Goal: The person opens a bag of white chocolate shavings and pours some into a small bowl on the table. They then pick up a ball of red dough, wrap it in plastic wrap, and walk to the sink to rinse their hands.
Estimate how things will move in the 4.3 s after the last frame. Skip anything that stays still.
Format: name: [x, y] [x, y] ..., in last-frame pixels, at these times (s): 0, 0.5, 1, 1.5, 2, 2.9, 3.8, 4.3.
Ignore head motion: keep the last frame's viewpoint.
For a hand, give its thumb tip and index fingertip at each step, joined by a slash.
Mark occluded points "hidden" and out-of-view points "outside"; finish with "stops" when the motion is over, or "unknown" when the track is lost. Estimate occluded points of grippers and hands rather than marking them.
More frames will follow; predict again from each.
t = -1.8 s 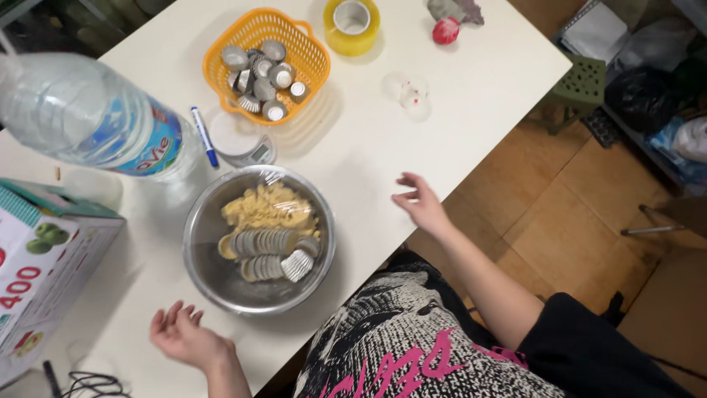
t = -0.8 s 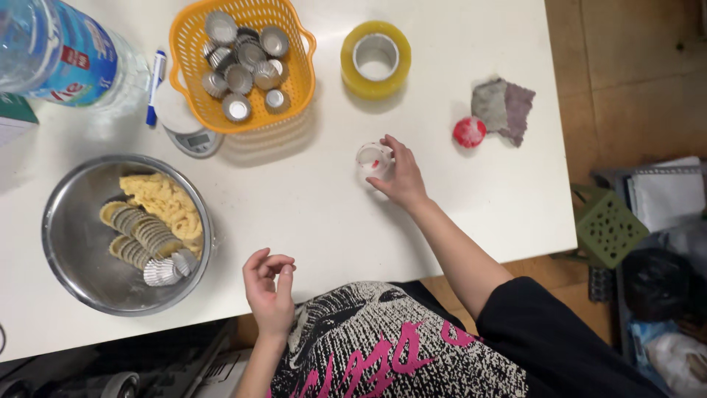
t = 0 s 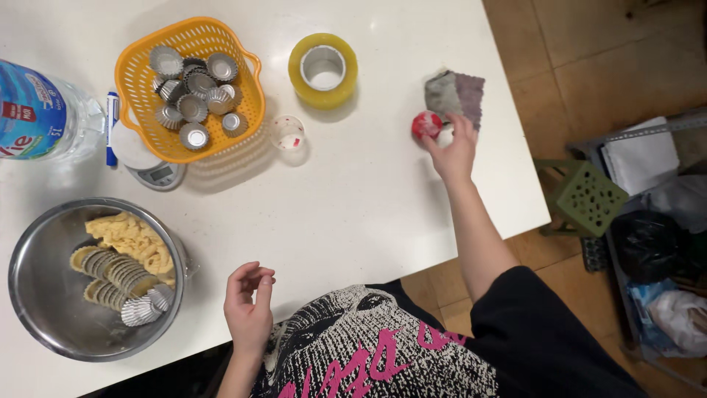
red dough ball in plastic wrap: [426, 126] [372, 170] [335, 273] [348, 282] [316, 310] [268, 319] [403, 268] [436, 226]
left hand: [267, 278]/[258, 265] [288, 278]/[284, 265] [345, 261]/[348, 243] [366, 273]/[358, 255] [323, 270]/[344, 257] [285, 273]/[311, 270] [386, 239]/[390, 250] [408, 215]/[405, 218]
right hand: [420, 136]/[442, 112] [377, 164]/[382, 145] [365, 268]/[358, 237] [377, 275]/[367, 253] [365, 294]/[355, 264] [338, 286]/[339, 293] [409, 266]/[412, 252] [436, 226]/[433, 210]

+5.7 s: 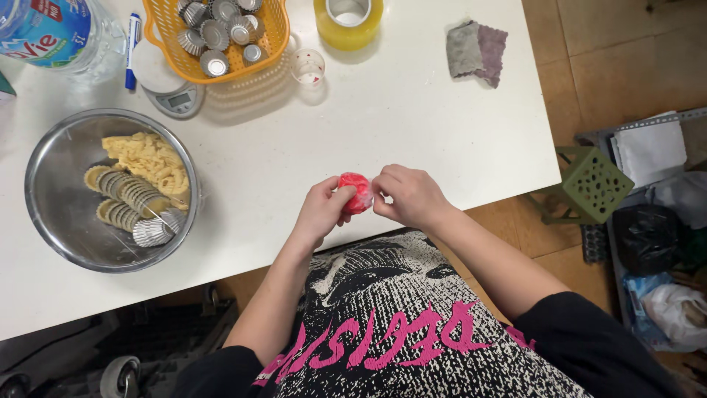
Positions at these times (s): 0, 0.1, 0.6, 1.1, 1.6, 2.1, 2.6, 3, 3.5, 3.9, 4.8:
red dough ball in plastic wrap: [355, 192] [352, 190] [341, 186] [351, 178] [351, 175] [351, 177] [354, 181] [357, 193] [353, 194] [347, 203] [347, 202]
left hand: [351, 186]/[359, 191] [346, 185]/[357, 187] [335, 184]/[349, 178] [360, 188]/[349, 168] [359, 187]/[343, 160] [355, 187]/[348, 165] [356, 190]/[357, 172] [346, 187]/[365, 182] [348, 188]/[361, 187] [340, 189]/[357, 202] [342, 190]/[350, 204]
right hand: [377, 194]/[379, 191] [374, 191]/[378, 188] [380, 186]/[382, 185] [373, 180]/[375, 176] [372, 178]/[370, 180] [376, 195]/[378, 193] [377, 182]/[378, 183] [382, 183]/[380, 192] [370, 197]/[368, 187] [373, 202]/[373, 192] [371, 203]/[373, 199]

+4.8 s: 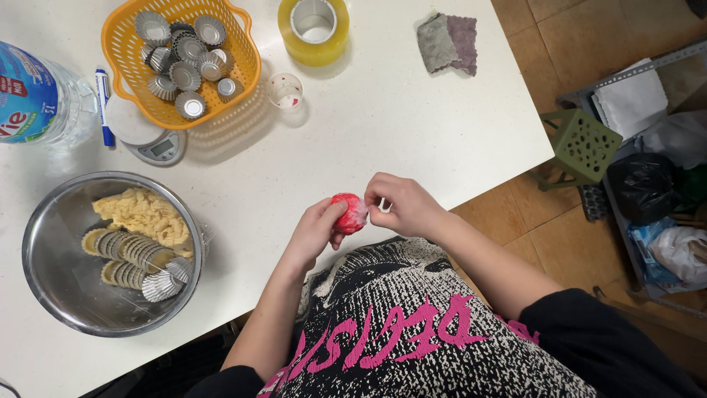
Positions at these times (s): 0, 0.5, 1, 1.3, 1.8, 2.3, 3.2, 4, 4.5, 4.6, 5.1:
red dough ball in plastic wrap: [348, 213] [342, 200] [348, 196] [346, 193] [347, 192] [350, 199] [360, 200] [384, 180] [394, 171] stops
left hand: [341, 202]/[352, 214] [326, 193]/[350, 200] [347, 198]/[352, 191] [345, 193]/[349, 187] [347, 190]/[351, 191] [348, 197]/[353, 193] [358, 199]/[362, 195] [376, 180]/[386, 169] [388, 172]/[390, 169] [389, 172]/[388, 172] [385, 167]/[393, 165]
right hand: [372, 210]/[373, 206] [373, 208]/[370, 201] [372, 206]/[374, 198] [369, 201]/[372, 192] [369, 197]/[369, 186] [370, 205]/[371, 189] [379, 204]/[376, 189] [414, 166]/[405, 166] [418, 171]/[416, 165] [416, 173]/[416, 167] [418, 175]/[421, 174]

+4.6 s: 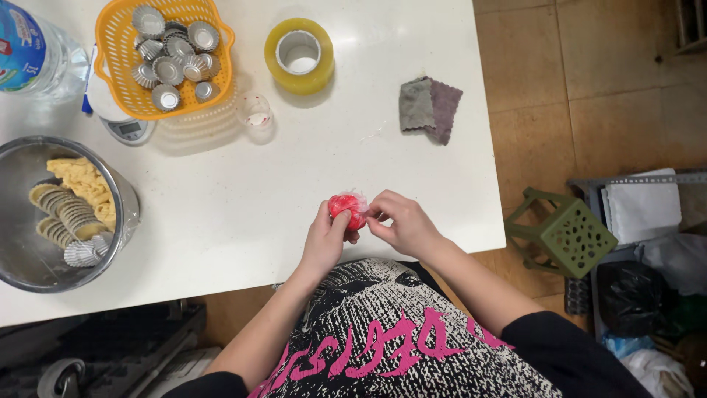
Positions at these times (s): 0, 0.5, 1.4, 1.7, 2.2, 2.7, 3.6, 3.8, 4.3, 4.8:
red dough ball in plastic wrap: [348, 211] [352, 209] [363, 196] [373, 210] [371, 215] [383, 206] [383, 205] [384, 207] [403, 199] [385, 203]
left hand: [346, 211]/[349, 209] [346, 204]/[357, 204] [357, 196]/[369, 195] [371, 215]/[365, 191] [359, 195]/[356, 193] [381, 205]/[370, 198] [372, 210]/[364, 216] [370, 215]/[363, 221] [390, 213]/[377, 216] [383, 218]/[374, 232]
right hand: [369, 220]/[370, 214] [374, 221]/[377, 222] [381, 206]/[386, 210] [387, 208]/[391, 221] [383, 217]/[394, 227] [393, 211]/[401, 218] [390, 197]/[379, 191] [395, 193]/[379, 193] [422, 195]/[398, 185] [400, 187]/[377, 191]

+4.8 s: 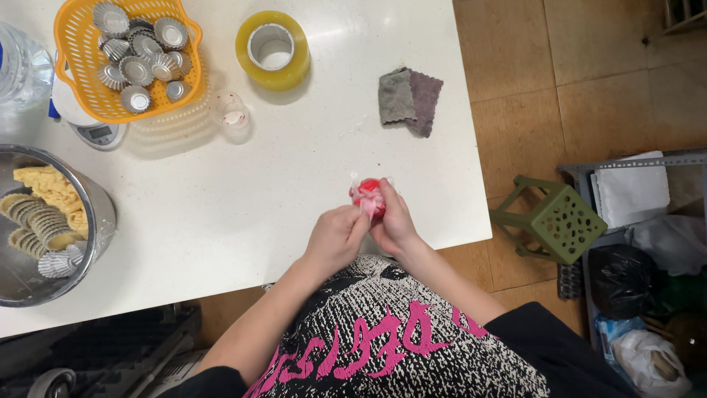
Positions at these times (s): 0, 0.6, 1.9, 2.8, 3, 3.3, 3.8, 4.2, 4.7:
red dough ball in plastic wrap: [370, 198] [367, 201] [364, 202] [371, 195] [365, 202] [357, 210] [340, 228] [314, 236] [314, 233]
left hand: [368, 214]/[360, 228] [366, 241]/[354, 245] [355, 216]/[343, 225] [355, 211]/[351, 188] [355, 211]/[354, 199] [339, 214]/[334, 211] [322, 232]/[313, 232] [303, 249]/[305, 231] [302, 246]/[305, 233]
right hand: [385, 181]/[363, 186] [382, 179]/[360, 189] [372, 185]/[358, 191] [403, 164]/[359, 186] [380, 174]/[356, 198] [358, 216]/[348, 204] [339, 230]/[331, 216] [320, 240]/[308, 230] [331, 220]/[313, 227]

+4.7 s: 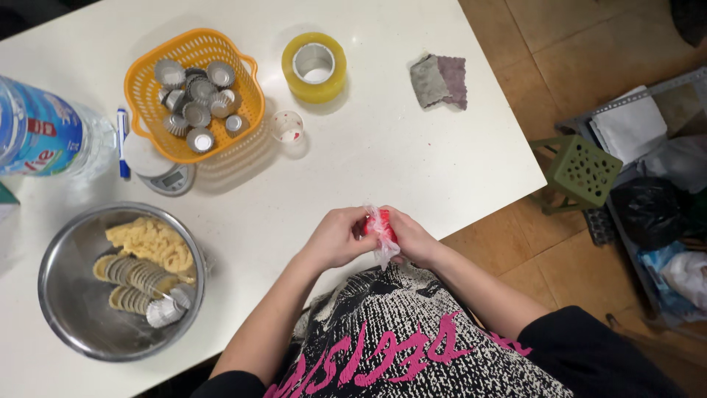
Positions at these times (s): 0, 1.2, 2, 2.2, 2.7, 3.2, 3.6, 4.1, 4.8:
red dough ball in plastic wrap: [379, 227] [358, 213] [348, 223] [341, 217] [348, 227] [359, 228] [396, 226] [401, 112] [389, 85]
left hand: [376, 238]/[372, 228] [376, 227]/[360, 198] [372, 226]/[352, 203] [365, 218]/[345, 199] [369, 225]/[351, 202] [381, 234]/[363, 199] [390, 240]/[382, 198] [352, 223]/[337, 207] [373, 226]/[373, 225]
right hand: [390, 211]/[371, 224] [392, 200]/[381, 205] [378, 197]/[377, 209] [374, 204]/[380, 222] [393, 189]/[404, 209] [401, 215]/[393, 200] [391, 237]/[389, 219] [388, 137]/[396, 106] [470, 148]/[466, 150]

